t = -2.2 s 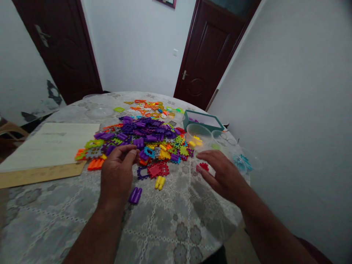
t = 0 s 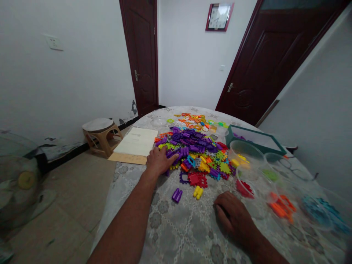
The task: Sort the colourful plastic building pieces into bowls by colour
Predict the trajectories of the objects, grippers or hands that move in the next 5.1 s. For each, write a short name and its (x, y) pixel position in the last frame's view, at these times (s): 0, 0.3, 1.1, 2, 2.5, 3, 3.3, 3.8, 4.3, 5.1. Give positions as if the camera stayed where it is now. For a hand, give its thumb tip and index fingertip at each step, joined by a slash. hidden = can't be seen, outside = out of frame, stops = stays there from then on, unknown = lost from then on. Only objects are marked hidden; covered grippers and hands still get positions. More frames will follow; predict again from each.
handful of mixed building pieces: (172, 155) (178, 159) (180, 158) (184, 161) (186, 162) (186, 164) (190, 173) (194, 177) (191, 173) (189, 174)
purple tube piece: hidden hidden hidden hidden hidden (182, 166) (185, 176) (190, 181) (187, 177) (186, 178)
yellow tube piece: hidden hidden hidden hidden hidden (190, 163) (195, 174) (200, 179) (197, 175) (195, 175)
left hand: (177, 154)/(167, 149) (182, 173)/(173, 155) (181, 161)/(176, 152) (181, 159)/(181, 155) (182, 154)/(181, 153) (192, 149)/(186, 147) (197, 159)/(194, 156) (202, 162)/(199, 157) (198, 162)/(195, 158) (195, 159)/(191, 157)
right hand: (219, 207)/(216, 209) (219, 206)/(216, 209) (218, 205)/(216, 208) (210, 206)/(211, 209) (212, 206)/(210, 208) (213, 206)/(211, 209) (219, 199)/(212, 193) (202, 164)/(201, 156) (216, 164)/(214, 159) (201, 177)/(197, 166)

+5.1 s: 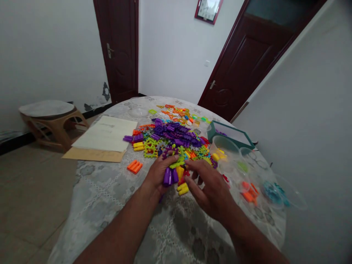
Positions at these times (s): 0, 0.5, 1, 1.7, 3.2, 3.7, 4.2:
handful of mixed building pieces: (173, 172) (168, 168) (168, 166) (167, 163) (167, 162) (169, 165) (174, 167)
purple tube piece: (169, 177) (167, 172) (169, 174) (176, 173) (166, 170) (190, 157) hidden
lime green gear piece: hidden hidden hidden hidden hidden (164, 157) (171, 161)
yellow tube piece: (180, 173) hidden hidden hidden hidden (169, 171) (173, 174)
left hand: (181, 156)/(175, 153) (172, 153)/(166, 153) unknown
right hand: (188, 176)/(184, 163) (172, 182)/(167, 170) (169, 182)/(168, 171) (182, 177)/(177, 172) (170, 178)/(164, 171) (196, 162)/(191, 158) (221, 132)/(218, 127)

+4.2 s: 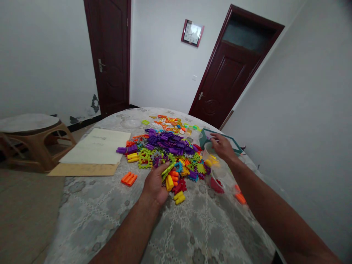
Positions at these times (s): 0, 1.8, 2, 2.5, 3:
handful of mixed building pieces: (170, 176) (173, 183) stops
lime green gear piece: (167, 169) (172, 176) (172, 174) (213, 138) (215, 139)
orange tube piece: (174, 177) (178, 184) stops
left hand: (172, 164)/(171, 163) (178, 168)/(176, 166) (177, 168)/(176, 167) stops
right hand: (211, 139)/(208, 135) (181, 174)/(174, 170) (181, 173)/(175, 171) (214, 141)/(214, 142) (205, 151)/(199, 149)

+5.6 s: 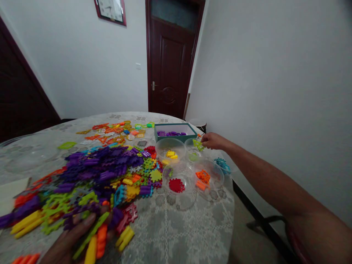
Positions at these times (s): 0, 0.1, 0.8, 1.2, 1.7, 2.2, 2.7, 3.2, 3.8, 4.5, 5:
handful of mixed building pieces: hidden (95, 239) (101, 257) outside (105, 251) (107, 249) (108, 255) (107, 250) (105, 244) (105, 242) (102, 235)
lime green gear piece: (198, 144) (196, 153) (196, 153) (196, 153) hidden hidden hidden hidden hidden hidden hidden
lime green flat piece: hidden (94, 231) (121, 221) (124, 227) (122, 221) (123, 219) (123, 225) (164, 185) (193, 158) stops
yellow tube piece: hidden (93, 248) (105, 257) (107, 263) (108, 251) (111, 248) (112, 252) (109, 248) (106, 246) (112, 237) (113, 238)
orange tube piece: hidden (102, 241) outside outside outside outside outside outside (96, 262) (91, 255) (87, 245)
right hand: (204, 144)/(202, 145) (204, 143)/(202, 144) (117, 212)/(109, 199) (118, 207)/(115, 206) (168, 173)/(166, 170) (195, 150)/(193, 146) (120, 242)/(112, 241) (166, 196)/(167, 193) (203, 152)/(199, 149) outside/(97, 238) (108, 256)/(101, 233)

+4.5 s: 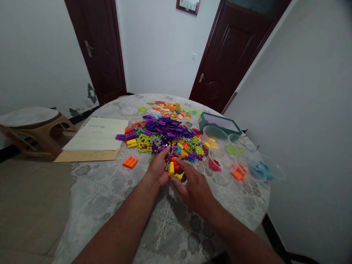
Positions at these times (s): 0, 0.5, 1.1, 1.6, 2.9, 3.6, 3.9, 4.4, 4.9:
handful of mixed building pieces: (172, 166) (171, 162) (175, 164) (173, 164) (184, 163) (180, 165) (180, 169) (175, 164) (174, 163)
yellow tube piece: (172, 169) (176, 167) (210, 141) stops
orange tube piece: (175, 164) (174, 159) (178, 164) (176, 165) (243, 169) stops
purple square gear frame: hidden hidden hidden hidden (185, 163) (216, 164) (218, 149) hidden hidden
grey square gear piece: hidden hidden (169, 166) (169, 165) hidden (178, 166) (179, 170) (175, 164) (173, 163)
left hand: (170, 149)/(174, 150) (170, 148)/(174, 146) (172, 149)/(178, 147) (175, 150)/(180, 149) (195, 168)/(193, 162) (183, 167)/(189, 157) (183, 163)/(188, 155) (177, 156)/(182, 150) (175, 155)/(181, 149)
right hand: (173, 179)/(175, 160) (180, 171)/(177, 159) (218, 135)/(216, 130) (179, 170)/(177, 157) (196, 170)/(192, 164) (221, 168)/(219, 171) (224, 149)/(222, 151) (217, 133)/(213, 131) (178, 171)/(173, 161)

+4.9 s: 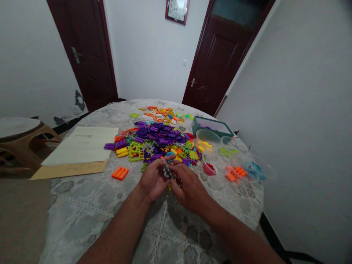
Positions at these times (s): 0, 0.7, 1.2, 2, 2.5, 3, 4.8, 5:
handful of mixed building pieces: (167, 172) (168, 163) (166, 162) hidden hidden hidden hidden hidden
grey gear piece: (169, 173) (193, 122) hidden hidden hidden hidden hidden hidden
grey square gear piece: (166, 172) (168, 163) (166, 162) (187, 122) hidden hidden hidden hidden
bunch of purple, orange and blue pieces: hidden hidden hidden hidden (161, 165) (161, 167) (168, 163) (168, 163)
left hand: (168, 163)/(175, 156) (167, 162)/(167, 154) (164, 159)/(166, 153) (159, 156)/(161, 156) (135, 145)/(134, 144) unknown
right hand: (172, 180)/(166, 169) (196, 126)/(192, 123) (174, 155)/(168, 153) (190, 122)/(189, 123) (176, 154)/(172, 151) (176, 178)/(171, 161) (173, 171)/(172, 159) (173, 171)/(171, 161)

